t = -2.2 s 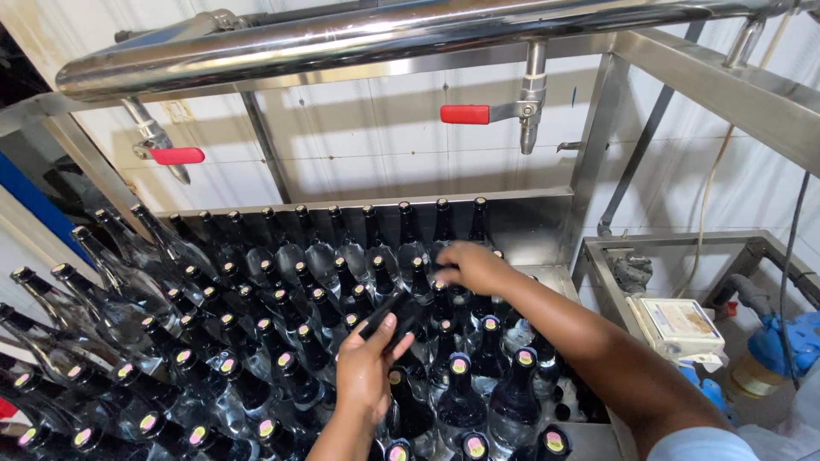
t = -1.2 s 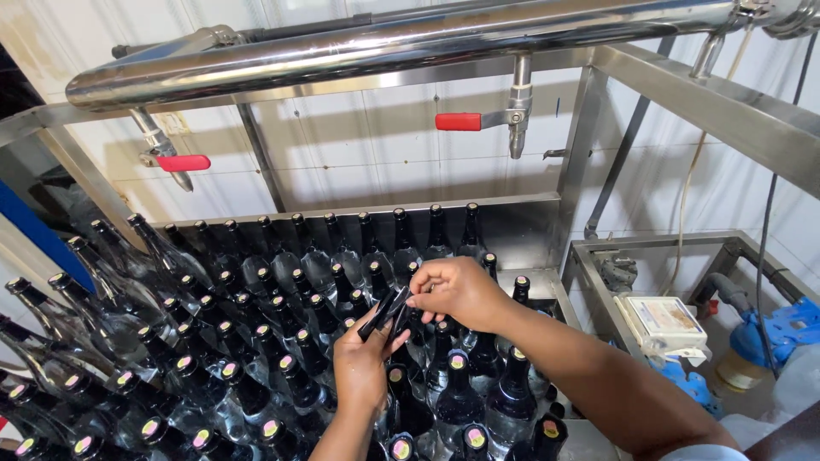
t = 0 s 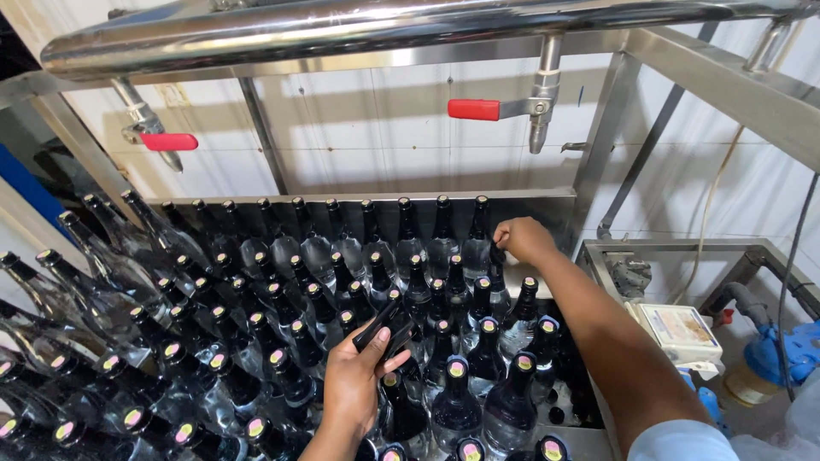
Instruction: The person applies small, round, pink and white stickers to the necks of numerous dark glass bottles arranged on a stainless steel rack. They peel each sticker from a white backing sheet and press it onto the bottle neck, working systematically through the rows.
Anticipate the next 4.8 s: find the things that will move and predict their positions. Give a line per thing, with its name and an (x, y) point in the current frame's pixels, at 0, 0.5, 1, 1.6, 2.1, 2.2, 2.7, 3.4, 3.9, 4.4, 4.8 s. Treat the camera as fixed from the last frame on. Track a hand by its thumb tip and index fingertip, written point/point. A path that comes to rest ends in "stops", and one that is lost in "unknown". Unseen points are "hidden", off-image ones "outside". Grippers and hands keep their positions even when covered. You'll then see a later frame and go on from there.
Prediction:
bunch of black shrink sleeves: (386, 328) (386, 331) (387, 330) (377, 327) (374, 328) (378, 328) (444, 369) (445, 368) (436, 371) (380, 323) (392, 322)
black shrink sleeve: (497, 252) (497, 256) (497, 278) (498, 263) stops
black shrink sleeve: hidden hidden hidden hidden (394, 317) (401, 323) (492, 198) (481, 196) (481, 211) stops
left hand: (386, 333)/(388, 319) (386, 334)/(389, 322) (385, 335)/(392, 326) (382, 328)/(384, 320) (380, 336)/(382, 319) (383, 337)/(382, 316) (454, 376)/(460, 357) (452, 370)/(458, 352) (441, 371)/(444, 355) (377, 323)/(378, 321) (389, 321)/(400, 315)
right hand: (506, 242)/(499, 247) (496, 252)/(497, 243) (490, 272)/(492, 240) (396, 306)/(397, 306) (410, 320)/(402, 309) (430, 311)/(411, 304) (503, 190)/(498, 190) (474, 182)/(488, 161) (473, 226)/(492, 200) (415, 306)/(409, 288) (406, 315)/(413, 309)

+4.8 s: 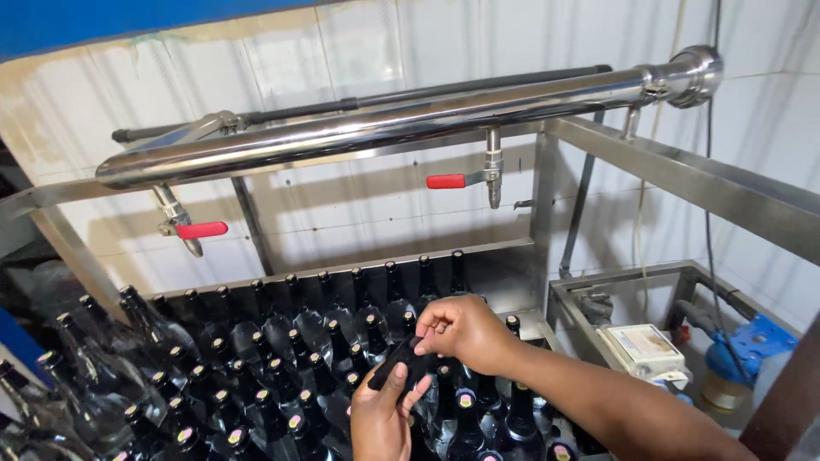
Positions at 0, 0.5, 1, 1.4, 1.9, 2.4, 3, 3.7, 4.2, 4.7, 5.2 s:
bunch of black shrink sleeves: (400, 364) (378, 381) (342, 403) (274, 438) (280, 458) (284, 460) (283, 454) (425, 458) outside (359, 439) (361, 441)
black shrink sleeve: hidden (390, 371) (492, 316) (521, 318) (512, 316) (515, 319) (518, 326) (453, 396) (459, 423) (530, 318) (508, 319)
left hand: (398, 362)/(405, 357) (379, 385)/(391, 373) (337, 406)/(337, 392) (273, 442)/(270, 459) outside/(284, 439) outside/(284, 448) (281, 458)/(284, 446) outside/(456, 444) outside/(460, 455) (366, 443)/(378, 417) (367, 441)/(379, 418)
right hand: (415, 349)/(420, 342) (398, 371)/(404, 371) (496, 311)/(493, 308) (528, 312)/(521, 309) (519, 307)/(512, 310) (527, 305)/(522, 312) (525, 311)/(523, 317) (485, 398)/(459, 406) (468, 416)/(465, 424) (542, 315)/(532, 311) (519, 307)/(518, 311)

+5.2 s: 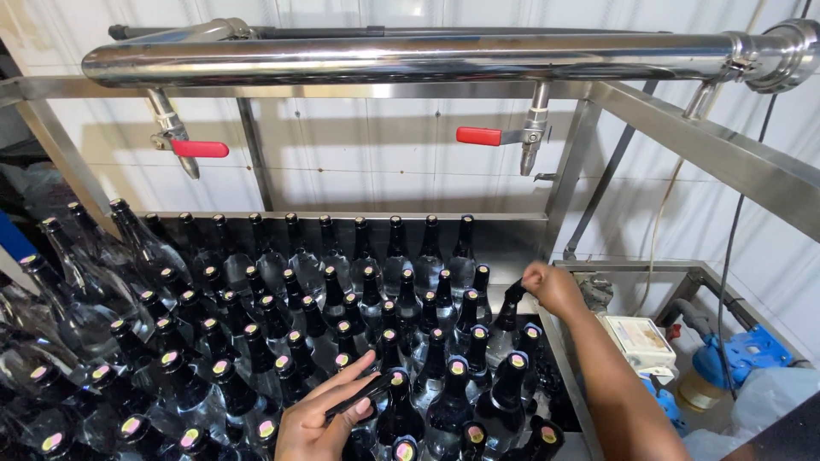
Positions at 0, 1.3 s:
bunch of black shrink sleeves: (360, 396) outside
left hand: (367, 397)/(380, 375) outside

